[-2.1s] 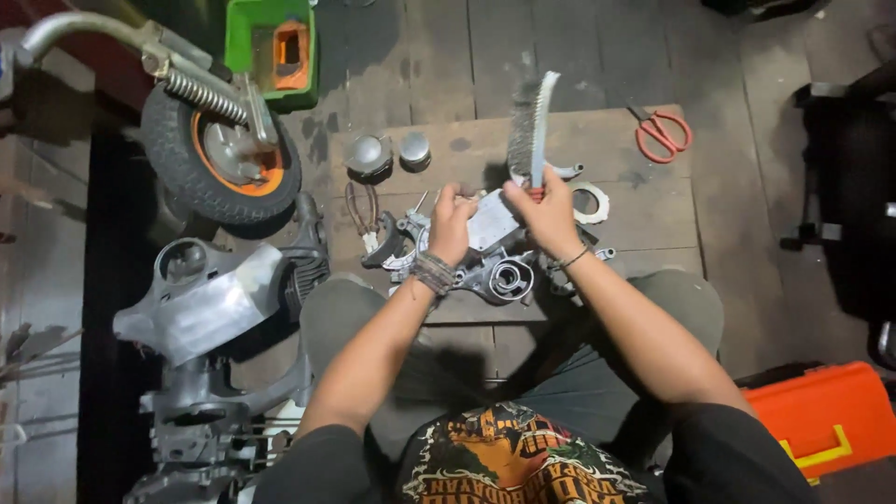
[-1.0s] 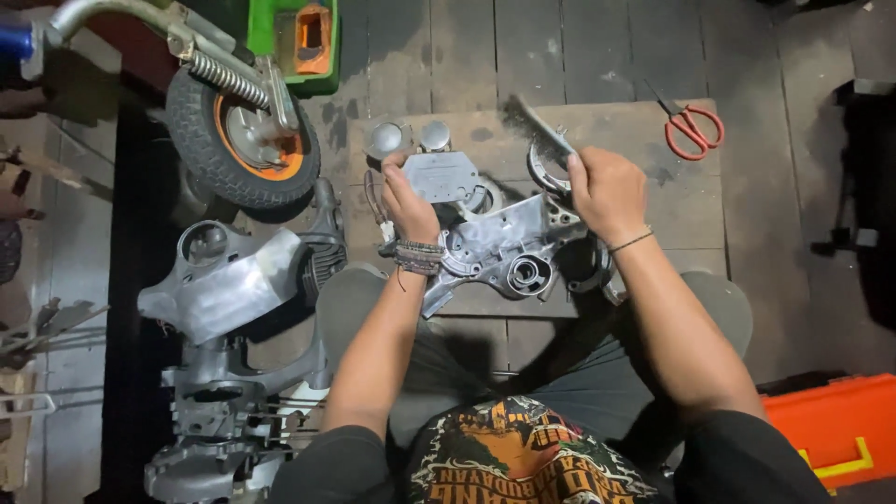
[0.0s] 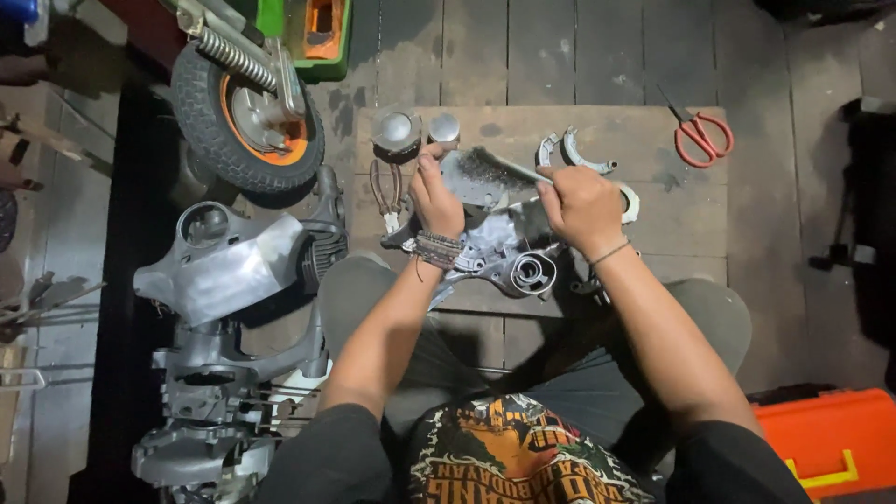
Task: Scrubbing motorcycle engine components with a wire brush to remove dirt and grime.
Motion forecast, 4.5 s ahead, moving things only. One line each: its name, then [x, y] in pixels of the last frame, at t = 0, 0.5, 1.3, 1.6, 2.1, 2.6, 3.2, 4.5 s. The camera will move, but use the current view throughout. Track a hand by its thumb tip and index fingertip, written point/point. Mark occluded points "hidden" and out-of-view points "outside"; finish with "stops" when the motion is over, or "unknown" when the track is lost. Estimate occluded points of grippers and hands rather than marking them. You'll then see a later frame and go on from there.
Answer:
wire brush with red handle: [518, 172] [534, 157] [530, 156] [520, 169] [556, 137] [543, 156] [571, 142] [522, 157]
flat grey metal engine cover: [470, 181] [458, 173] [472, 181] [476, 180] [474, 179] [479, 184] [505, 177] [482, 167]
left hand: [421, 155]/[454, 142] [409, 154]/[435, 149] [422, 157]/[449, 149] [430, 159]/[457, 149] [422, 160]/[457, 146] [431, 166]/[452, 156] [477, 177]/[472, 165] [463, 169]/[455, 141]
right hand: [539, 184]/[556, 195] [554, 174]/[545, 150] [554, 175]/[544, 147] [548, 189]/[532, 168] [579, 164]/[569, 133] [565, 179]/[552, 151] [577, 172]/[571, 153] [549, 190]/[539, 152]

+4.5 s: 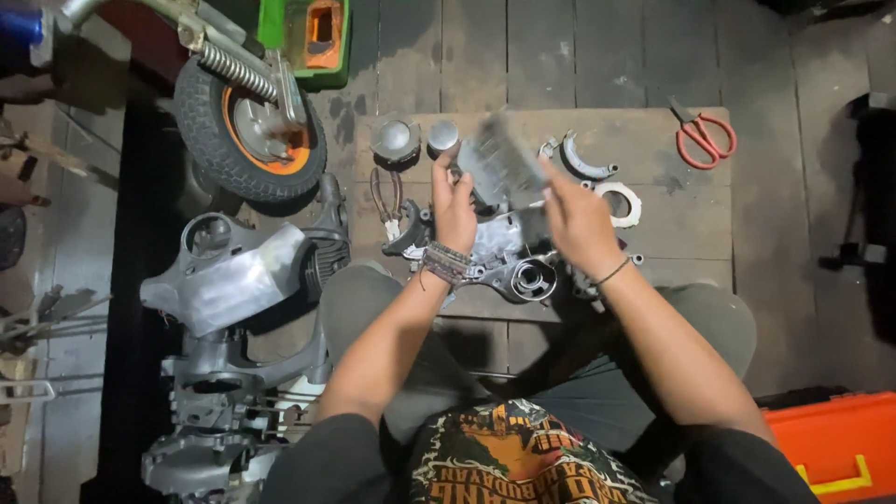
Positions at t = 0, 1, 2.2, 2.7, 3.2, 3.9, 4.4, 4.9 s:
wire brush with red handle: [524, 164] [561, 142] [537, 156] [526, 164] [557, 146] [532, 155] [558, 136] [547, 150]
left hand: [465, 175]/[456, 147] [474, 182]/[458, 160] [474, 183]/[458, 162] [475, 185]/[456, 162] [474, 187]/[460, 165] [470, 183]/[450, 163] [477, 189]/[460, 165] [469, 182]/[452, 160]
right hand: [550, 196]/[540, 158] [574, 169]/[569, 140] [558, 191]/[548, 162] [549, 194]/[541, 167] [576, 184]/[568, 154] [556, 191]/[545, 158] [577, 173]/[569, 146] [568, 186]/[560, 159]

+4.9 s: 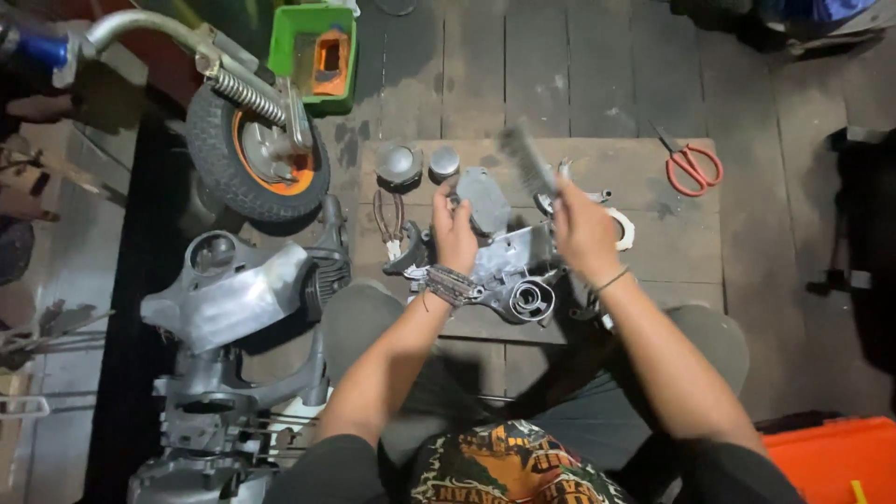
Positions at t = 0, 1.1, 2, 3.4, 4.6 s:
wire brush with red handle: [542, 171] [555, 157] [517, 190] [546, 162] [548, 160]
right hand: [562, 205]/[554, 179] [572, 197]/[567, 162] [537, 221]/[529, 198] [559, 196]/[561, 186] [563, 193]/[559, 175]

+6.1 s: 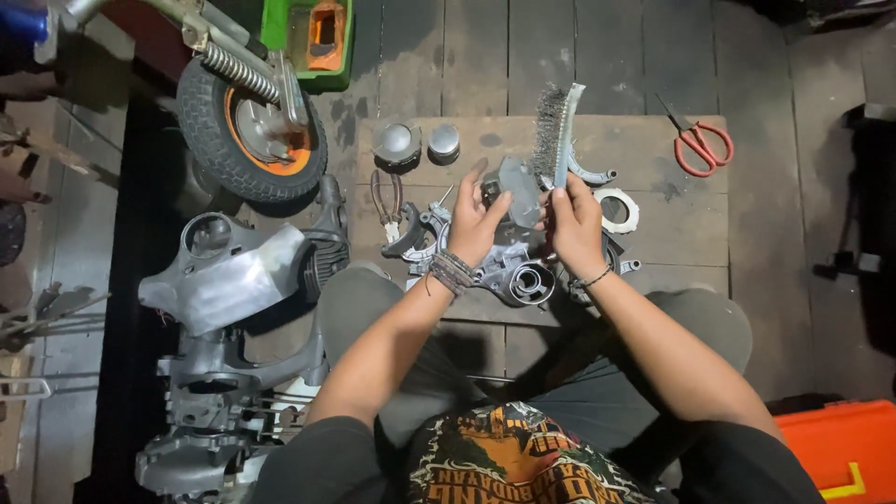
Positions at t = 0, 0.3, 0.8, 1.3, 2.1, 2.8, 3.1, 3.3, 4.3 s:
wire brush with red handle: [561, 150] [546, 151] [530, 159] [516, 169] [571, 165] [513, 184] [516, 177] [567, 174] [515, 180]
flat grey metal engine cover: [515, 193] [497, 190] [482, 185] [486, 198] [483, 186] [485, 200] [480, 202] stops
left hand: [509, 195]/[484, 161] [499, 188]/[487, 166] [510, 188]/[468, 158] [477, 173]/[460, 165] [436, 171]/[475, 162] [441, 176]/[464, 171] [437, 181]/[471, 168] [431, 151]/[442, 158] [432, 157]/[442, 160]
right hand: [563, 188]/[554, 173] [553, 188]/[545, 169] [549, 184]/[544, 176] [538, 195]/[526, 187] [579, 186]/[562, 176] [539, 199]/[538, 193] [534, 198]/[534, 192] [570, 191]/[557, 189] [530, 203]/[534, 200]

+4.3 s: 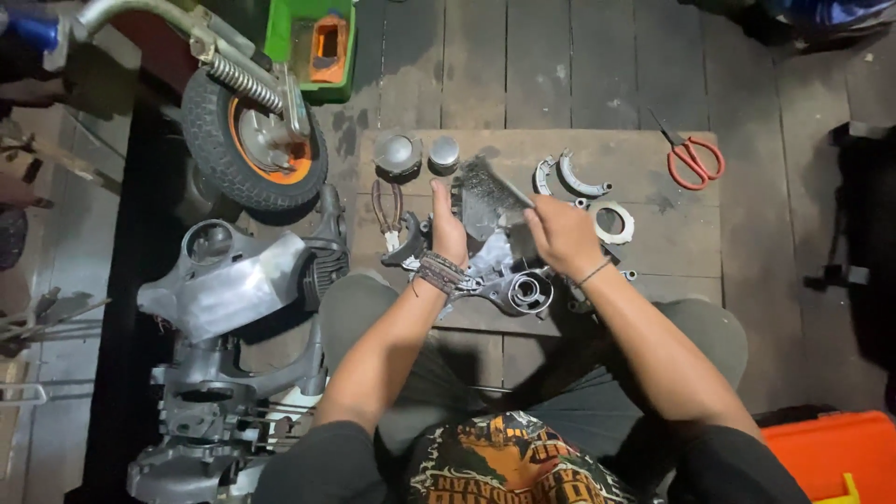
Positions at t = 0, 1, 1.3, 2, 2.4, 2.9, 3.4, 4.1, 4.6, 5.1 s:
wire brush with red handle: [512, 190] [522, 198] [513, 209] [506, 217] [524, 196] [551, 160] [549, 175] [550, 161] [535, 189] [500, 223]
flat grey metal engine cover: [477, 206] [485, 211] [492, 207] [489, 208] [489, 214] [488, 222] [484, 214] [487, 224] [485, 214] [485, 214]
left hand: [434, 166]/[442, 170] [453, 167]/[456, 173] [472, 180]/[466, 174] [455, 186]/[463, 178] [469, 187]/[462, 179] [470, 195]/[470, 186] [452, 177]/[468, 178] [453, 193]/[485, 186] [440, 189]/[463, 183] [443, 187]/[477, 181]
right hand: [527, 212]/[531, 210] [545, 204]/[542, 197] [538, 214]/[529, 189] [534, 224]/[524, 201] [541, 205]/[534, 189] [568, 178]/[566, 168] [562, 194]/[554, 182] [566, 181]/[561, 168] [556, 203]/[547, 192] [523, 222]/[519, 211]

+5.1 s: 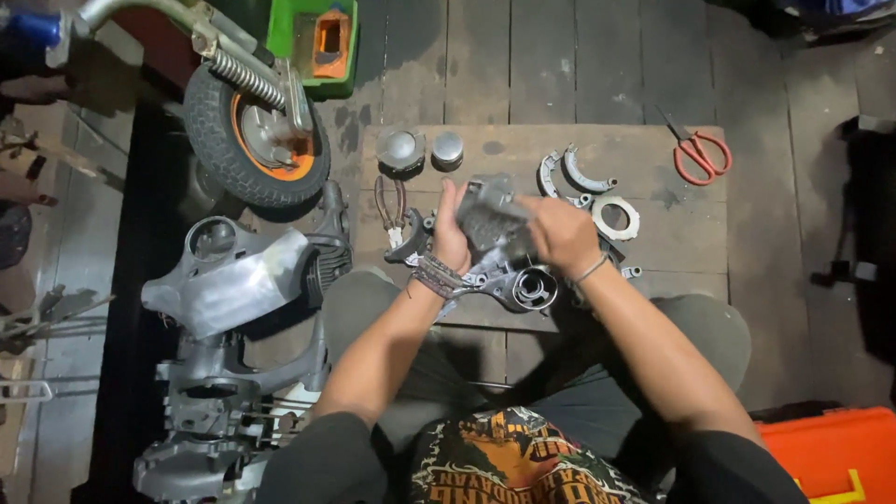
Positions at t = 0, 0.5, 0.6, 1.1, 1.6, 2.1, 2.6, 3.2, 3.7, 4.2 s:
wire brush with red handle: [503, 217] [537, 165] [556, 153] [530, 186] [508, 210] [546, 156] [551, 165] [526, 190] [551, 158] [538, 179]
left hand: [444, 181]/[479, 175] [446, 188]/[484, 179] [446, 185]/[487, 175] [449, 174]/[464, 163] [449, 186]/[474, 178] [444, 188]/[480, 180] [440, 187]/[459, 183] [449, 183]/[464, 184] [457, 186]/[477, 183] [450, 186]/[479, 181]
right hand: [526, 216]/[521, 205] [556, 183]/[551, 177] [574, 177]/[566, 181] [554, 198]/[541, 183] [533, 212]/[525, 195] [563, 174]/[565, 168] [568, 184]/[564, 177] [542, 198]/[540, 195] [565, 178]/[567, 179] [558, 192]/[553, 187]

